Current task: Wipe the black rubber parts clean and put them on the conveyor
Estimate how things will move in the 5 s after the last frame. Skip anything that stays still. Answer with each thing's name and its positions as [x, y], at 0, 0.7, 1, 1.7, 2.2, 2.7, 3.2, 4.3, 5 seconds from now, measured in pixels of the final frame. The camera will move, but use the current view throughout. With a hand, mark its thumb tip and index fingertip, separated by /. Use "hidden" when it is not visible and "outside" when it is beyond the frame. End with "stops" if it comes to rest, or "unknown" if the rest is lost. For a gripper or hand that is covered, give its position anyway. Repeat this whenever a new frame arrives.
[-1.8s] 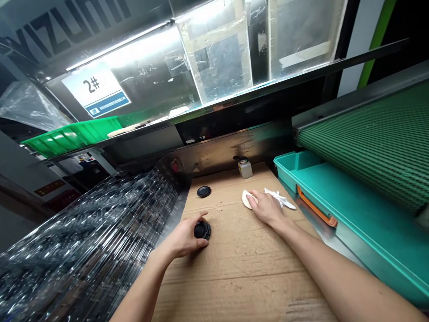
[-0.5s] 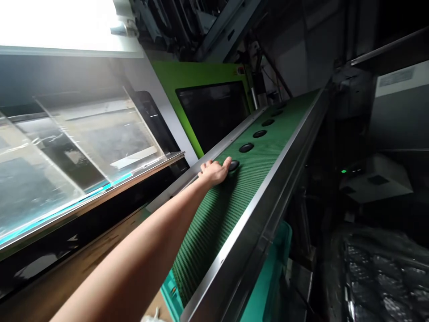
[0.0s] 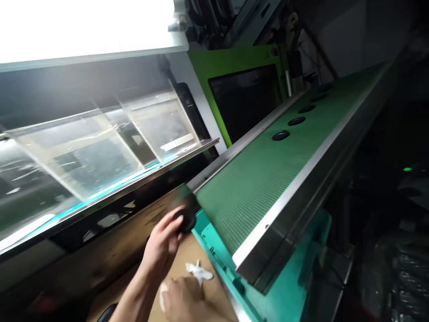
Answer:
white half-round sponge pad: [164, 296] [145, 315] outside outside outside outside outside outside [143, 318]
black round rubber part: [186, 220] outside outside [155, 312] outside outside [152, 319] outside outside
left hand: [184, 217]/[185, 207] outside outside/[132, 319] outside/[141, 313] outside/[136, 313] outside/[142, 309] outside/[144, 311] outside/[145, 313] outside/[148, 312]
right hand: [164, 295]/[169, 291] outside/[145, 305] outside outside outside outside outside outside outside/[151, 319]

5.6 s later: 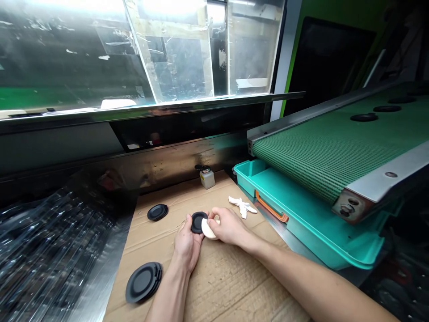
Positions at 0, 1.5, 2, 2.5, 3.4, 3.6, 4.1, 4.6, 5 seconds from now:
white half-round sponge pad: [209, 229] [215, 214] [214, 213] [211, 212] [205, 210] [206, 226] [207, 236] [208, 228] [209, 222]
black round rubber part: [198, 223] [198, 224] [203, 223] [206, 224] [201, 224] [193, 214] [196, 224] [204, 222] [206, 223]
left hand: [192, 215]/[201, 212] [188, 218]/[199, 212] [215, 225]/[192, 206] [219, 227]/[189, 205] [214, 224]/[188, 207] [196, 218]/[197, 210] [187, 216]/[198, 219] [219, 227]/[185, 206] [220, 228]/[186, 209]
right hand: [209, 221]/[209, 222] [217, 208]/[216, 209] [216, 210]/[216, 211] [216, 212]/[215, 212] [211, 209]/[212, 211] [204, 218]/[204, 217] [206, 224]/[205, 227] [215, 218]/[213, 216] [216, 219]/[214, 217]

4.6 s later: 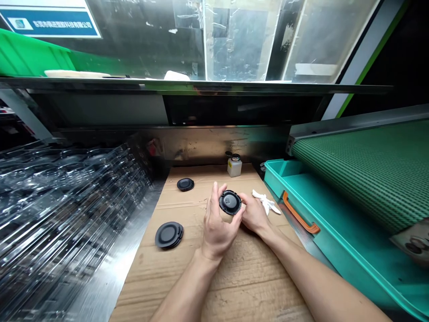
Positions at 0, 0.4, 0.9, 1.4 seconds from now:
white half-round sponge pad: [228, 210] [230, 206] [231, 201] [232, 206]
black round rubber part: [230, 202] [231, 203] [228, 213] [197, 182]
left hand: [243, 211]/[216, 182] [243, 212]/[216, 184] [226, 200]/[227, 204] [199, 182]/[194, 173]

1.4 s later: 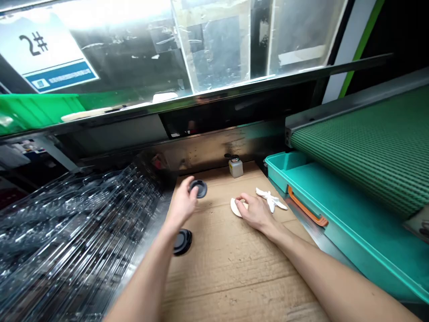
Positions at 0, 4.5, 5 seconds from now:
left hand: [200, 189]/[195, 181] outside outside

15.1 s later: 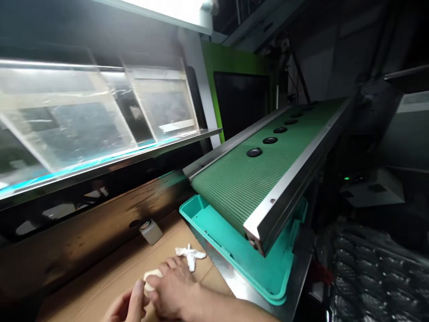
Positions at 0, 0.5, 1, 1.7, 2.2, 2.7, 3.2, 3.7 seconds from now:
white half-round sponge pad: [151, 279] [153, 277] [155, 276] [132, 312] [130, 296] [152, 299] outside outside
black round rubber part: [254, 152] [254, 150] [187, 197] [133, 311] [137, 313] [138, 310] [136, 313] [142, 313]

